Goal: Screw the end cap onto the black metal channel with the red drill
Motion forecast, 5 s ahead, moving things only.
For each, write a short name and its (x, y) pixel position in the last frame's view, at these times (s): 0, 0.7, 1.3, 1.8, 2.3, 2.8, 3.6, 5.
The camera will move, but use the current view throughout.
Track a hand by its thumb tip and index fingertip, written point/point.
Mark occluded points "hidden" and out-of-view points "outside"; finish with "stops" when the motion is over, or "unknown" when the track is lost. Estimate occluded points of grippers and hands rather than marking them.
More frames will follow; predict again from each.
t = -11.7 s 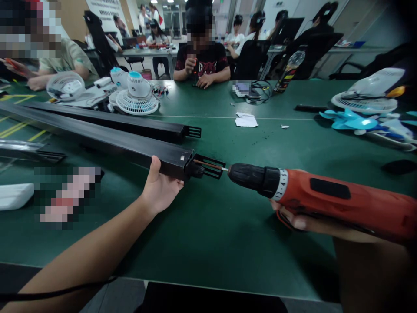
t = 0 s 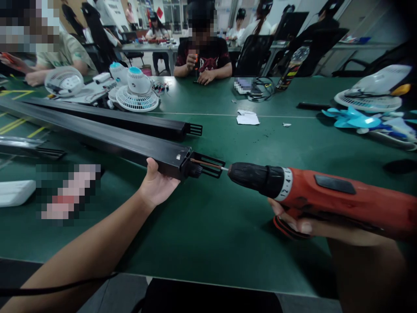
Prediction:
red cordless drill: (332, 198) (328, 202) (325, 201) (323, 199) (321, 197) (322, 197) (322, 200) (320, 197)
left hand: (147, 149)/(175, 143) (147, 154)/(178, 149) (155, 160)/(177, 147) (154, 159)/(176, 151) (155, 159)/(177, 150) stops
right hand: (287, 222)/(275, 215) (288, 225)/(274, 216) (292, 234)/(269, 215) (291, 229)/(269, 213) (283, 224)/(273, 215) (284, 223)/(270, 208) (287, 230)/(264, 206) (291, 228)/(269, 208)

